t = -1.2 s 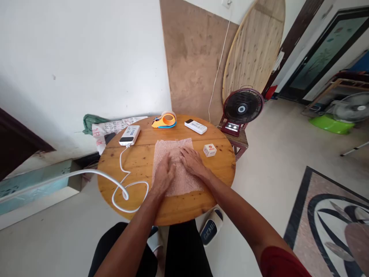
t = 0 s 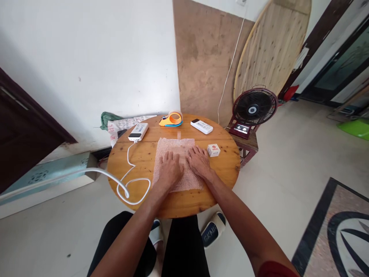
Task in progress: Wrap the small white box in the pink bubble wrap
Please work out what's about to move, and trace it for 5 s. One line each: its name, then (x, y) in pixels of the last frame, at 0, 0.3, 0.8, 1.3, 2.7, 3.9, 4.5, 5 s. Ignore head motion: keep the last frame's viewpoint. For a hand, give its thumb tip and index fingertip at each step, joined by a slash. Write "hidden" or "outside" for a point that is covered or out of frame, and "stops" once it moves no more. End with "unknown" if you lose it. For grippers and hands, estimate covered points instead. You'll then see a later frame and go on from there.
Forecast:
small white box: (214, 150) (214, 150) (214, 150) (214, 150) (141, 158) (176, 166) stops
left hand: (181, 164)/(180, 157) (187, 162)/(184, 154) (177, 163)/(175, 154) (179, 176)/(176, 162) unknown
right hand: (188, 156)/(189, 150) (189, 159)/(189, 151) (189, 164)/(191, 155) (191, 162)/(193, 154) (140, 161)/(142, 152) (179, 172)/(177, 160) stops

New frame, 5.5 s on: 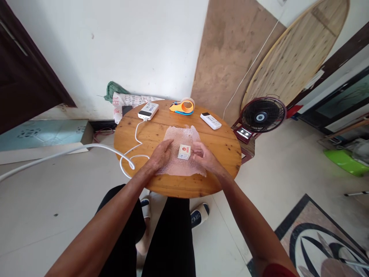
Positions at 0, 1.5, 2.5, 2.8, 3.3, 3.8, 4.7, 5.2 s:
pink bubble wrap sheet: (182, 152) (187, 144) (190, 150) (189, 150) (185, 147) (184, 147) (180, 147) (185, 146)
left hand: (168, 150)/(174, 140) (180, 151)/(180, 151) (185, 155)/(182, 153) (186, 155)/(183, 153) (186, 154)/(184, 152) (177, 151)/(175, 147) (170, 154)/(167, 156) (180, 149)/(175, 152)
right hand: (192, 158)/(192, 146) (199, 154)/(201, 160) (202, 159)/(206, 165) (203, 161)/(206, 165) (190, 166)/(183, 162) (189, 163)/(183, 159) (185, 162)/(182, 160) (187, 160)/(180, 158)

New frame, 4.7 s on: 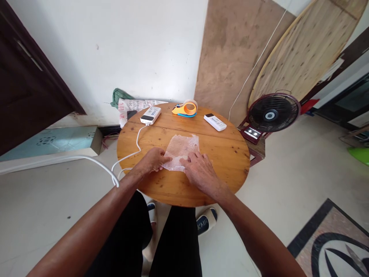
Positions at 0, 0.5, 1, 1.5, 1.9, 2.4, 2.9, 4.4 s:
pink bubble wrap sheet: (181, 152) (186, 151) (188, 151) (190, 152) (192, 155) (196, 156) (197, 156) (192, 154)
left hand: (172, 159)/(169, 161) (182, 154)/(176, 157) (186, 154)/(180, 158) (189, 162)/(188, 164) (189, 163)/(189, 164) (191, 162)/(189, 167) (191, 163)/(190, 167) (189, 165)/(193, 167)
right hand: (187, 168)/(184, 166) (189, 166)/(182, 163) (192, 168)/(185, 163) (198, 168)/(190, 164) (204, 164)/(195, 156) (203, 163)/(202, 159) (207, 164)/(208, 166) (198, 156)/(202, 149)

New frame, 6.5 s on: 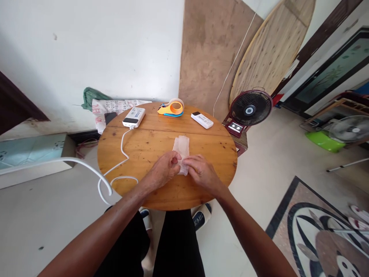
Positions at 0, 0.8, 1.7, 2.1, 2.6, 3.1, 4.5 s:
pink bubble wrap sheet: (181, 155) (182, 154) (182, 154) (182, 152) (183, 157) (182, 166) (184, 167)
left hand: (177, 167)/(180, 160) (178, 166)/(184, 163) (179, 167)/(182, 167) (178, 166)/(182, 166) (178, 167)/(183, 161) (176, 167)/(177, 153) (183, 170)/(185, 161)
right hand: (190, 167)/(182, 163) (193, 145)/(192, 145) (183, 142)/(187, 142) (184, 140)/(186, 139) (187, 151)/(184, 149) (186, 165)/(182, 164) (190, 168)/(183, 165)

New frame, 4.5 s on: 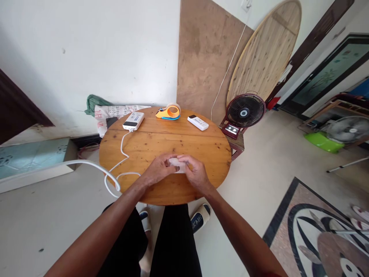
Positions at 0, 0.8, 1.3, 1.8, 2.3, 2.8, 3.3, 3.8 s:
left hand: (178, 168)/(180, 160) (179, 159)/(182, 153) (178, 159)/(180, 155) (178, 159)/(180, 155) (176, 154)/(178, 156) (175, 154)/(178, 154) (175, 153)/(178, 153) (173, 153)/(174, 148)
right hand: (184, 165)/(178, 162) (180, 162)/(179, 153) (180, 160)/(177, 154) (180, 160)/(177, 154) (176, 164)/(175, 152) (177, 163)/(175, 160) (178, 162)/(178, 153) (182, 160)/(182, 155)

